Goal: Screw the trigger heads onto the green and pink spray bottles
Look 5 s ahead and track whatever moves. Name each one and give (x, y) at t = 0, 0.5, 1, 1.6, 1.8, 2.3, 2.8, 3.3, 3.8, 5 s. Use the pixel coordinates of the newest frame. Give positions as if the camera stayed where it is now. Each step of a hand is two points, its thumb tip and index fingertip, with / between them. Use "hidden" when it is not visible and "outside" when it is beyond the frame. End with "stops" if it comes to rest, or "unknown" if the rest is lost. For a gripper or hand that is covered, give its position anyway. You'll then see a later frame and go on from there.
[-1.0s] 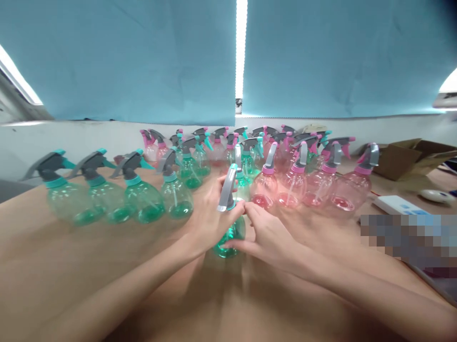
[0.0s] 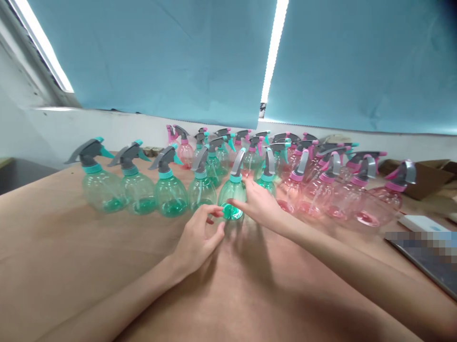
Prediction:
green spray bottle: (267, 183) (267, 183) (267, 183) (264, 190) (265, 195) (297, 247) (295, 246) (294, 238) (294, 234) (294, 234)
left hand: (221, 222)/(223, 213) (224, 229)/(228, 218) (226, 229)/(228, 218) (227, 228)/(227, 218) (230, 225)/(230, 215) (313, 222)/(292, 192) (302, 214)/(306, 194) (295, 213)/(301, 203) (294, 214)/(298, 212) (297, 212)/(302, 201)
right hand: (230, 199)/(238, 182) (228, 197)/(237, 177) (269, 208)/(268, 200) (255, 193)/(264, 179) (257, 199)/(265, 185) (280, 262)/(290, 226) (277, 276)/(285, 222) (297, 285)/(280, 218) (295, 267)/(280, 228) (292, 254)/(279, 228)

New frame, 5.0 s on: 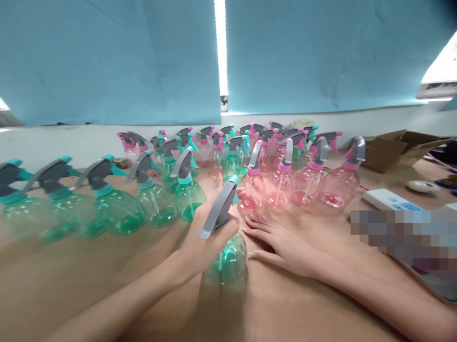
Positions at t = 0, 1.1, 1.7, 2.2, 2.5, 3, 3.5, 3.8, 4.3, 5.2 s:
left hand: (236, 218)/(243, 204) (233, 220)/(233, 215) (232, 223)/(226, 217) (233, 221)/(233, 219) (232, 220)/(234, 220) (232, 220)/(231, 220) stops

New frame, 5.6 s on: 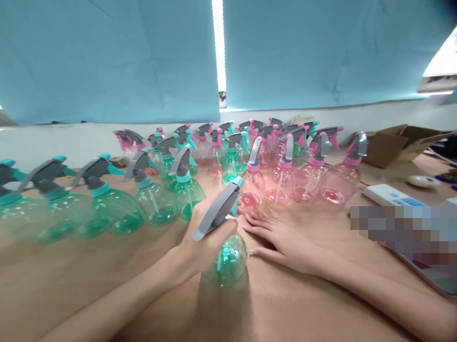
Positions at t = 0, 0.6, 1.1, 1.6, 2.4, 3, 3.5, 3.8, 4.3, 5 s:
left hand: (235, 219)/(232, 220) (235, 220)/(240, 209) (237, 218)/(241, 194) (238, 227)/(247, 193) (238, 219)/(243, 200) (235, 222)/(233, 217) (236, 221)/(242, 199) stops

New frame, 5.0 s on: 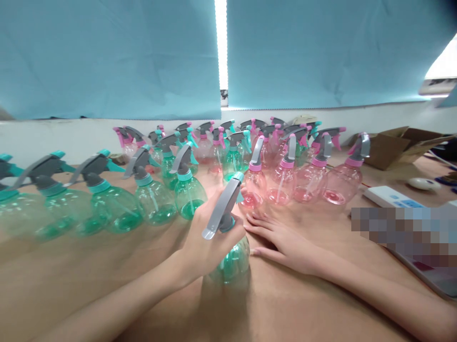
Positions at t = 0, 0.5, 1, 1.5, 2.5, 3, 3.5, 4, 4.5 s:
green spray bottle: (228, 243) (226, 245) (227, 244) (229, 243) (227, 246) (225, 231) (220, 196) (220, 190) (220, 189)
left hand: (238, 220)/(244, 198) (235, 220)/(240, 213) (239, 219)/(242, 203) (239, 218)/(243, 196) (254, 213)/(238, 192) (214, 231)/(210, 213) (207, 239)/(209, 231) (205, 238)/(207, 229) (205, 236)/(206, 227)
right hand: (251, 255)/(242, 228) (251, 255)/(241, 225) (251, 255)/(242, 227) (251, 256)/(240, 225) (237, 280)/(240, 237) (222, 237)/(230, 209) (217, 202)/(225, 184) (216, 194)/(227, 180) (220, 196)/(228, 174)

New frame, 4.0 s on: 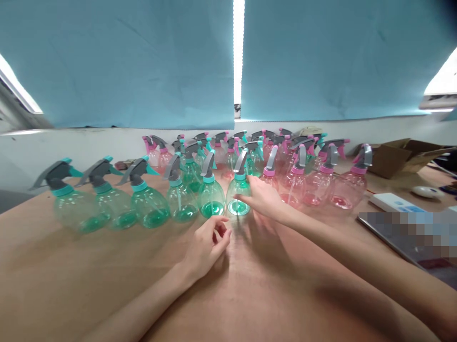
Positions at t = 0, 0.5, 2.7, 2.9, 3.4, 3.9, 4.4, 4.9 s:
green spray bottle: (239, 191) (239, 190) (242, 180) stops
pink spray bottle: (268, 179) (268, 179) (266, 236) (265, 233) (265, 226) stops
left hand: (228, 231)/(229, 224) (228, 229)/(228, 223) (273, 206)/(276, 198) (269, 206)/(275, 199) (267, 205)/(273, 202) (270, 206)/(277, 198) stops

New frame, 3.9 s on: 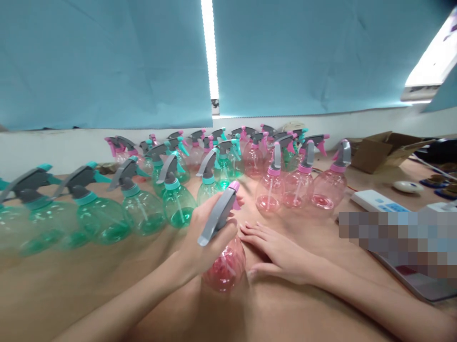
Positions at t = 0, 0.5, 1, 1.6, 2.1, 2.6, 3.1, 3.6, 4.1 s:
left hand: (231, 222)/(239, 213) (234, 221)/(240, 209) (234, 220)/(238, 213) (234, 219)/(238, 211) (230, 226)/(229, 226) (232, 225)/(229, 225) (236, 224)/(241, 211) (240, 222)/(242, 212) (238, 228)/(244, 206)
right hand: (247, 280)/(238, 237) (248, 258)/(239, 237) (249, 251)/(246, 230) stops

